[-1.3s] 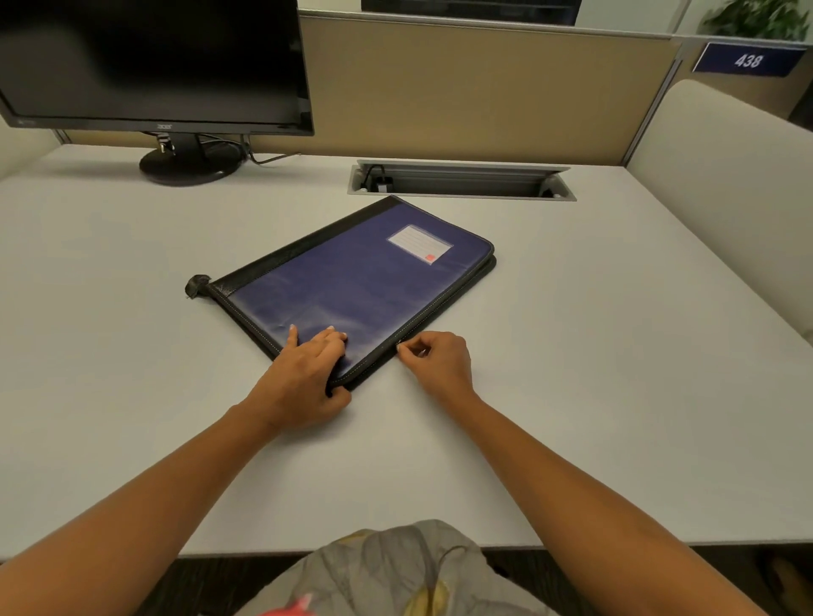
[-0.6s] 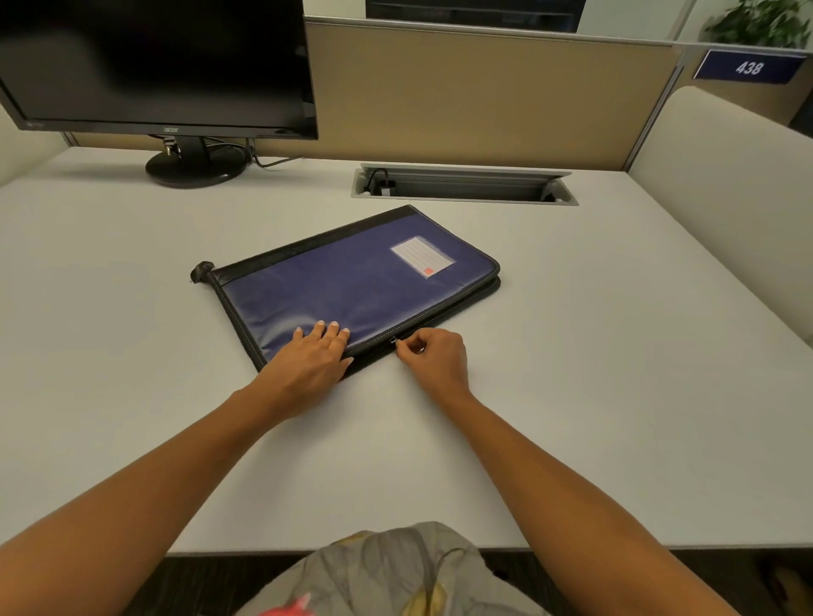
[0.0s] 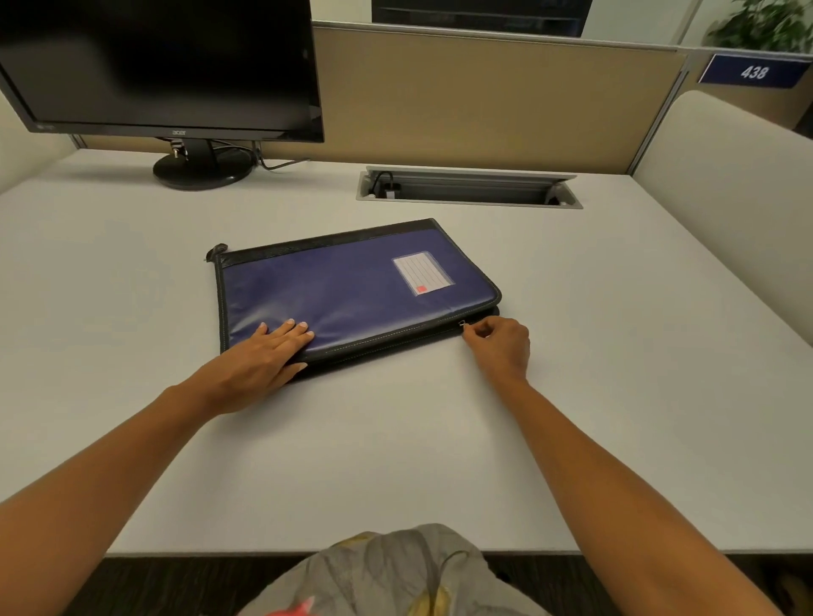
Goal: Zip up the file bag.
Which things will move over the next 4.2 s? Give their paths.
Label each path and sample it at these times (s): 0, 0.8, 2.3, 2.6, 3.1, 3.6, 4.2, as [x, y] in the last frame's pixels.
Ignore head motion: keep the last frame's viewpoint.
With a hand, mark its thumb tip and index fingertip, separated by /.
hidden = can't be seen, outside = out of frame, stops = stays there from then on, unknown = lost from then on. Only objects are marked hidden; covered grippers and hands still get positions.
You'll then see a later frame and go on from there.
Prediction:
blue zippered file bag: [349, 291] [334, 292] [318, 282] [315, 284] [313, 281] [307, 240] [291, 230]
left hand: [302, 362]/[310, 323] [384, 342]/[384, 311] [370, 359]/[361, 349] [379, 363]/[353, 354] [372, 351]/[354, 339] [346, 268]/[335, 263] [297, 248]/[303, 250]
right hand: [469, 324]/[473, 330] [472, 342]/[471, 345] [410, 370]/[412, 376] [394, 374]/[397, 378] [384, 367]/[384, 368] [383, 270]/[382, 269] [391, 235]/[394, 241]

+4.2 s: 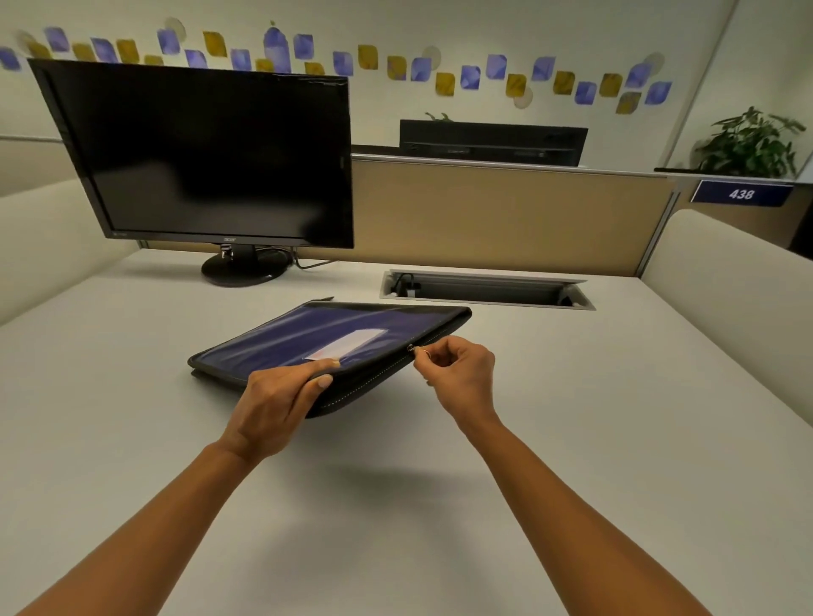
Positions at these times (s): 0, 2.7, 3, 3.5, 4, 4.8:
blue zippered file bag: [324, 343] [403, 331] [425, 360] [417, 367] [404, 387] [405, 385]
left hand: [330, 364]/[333, 359] [455, 306]/[451, 305] [350, 294]/[346, 288] [341, 339]/[346, 349] [333, 363]/[327, 360] [390, 406]/[366, 372]
right hand: [414, 347]/[417, 352] [438, 356]/[444, 344] [512, 332]/[504, 323] [505, 301]/[507, 309] [461, 383]/[471, 374] [411, 401]/[434, 380]

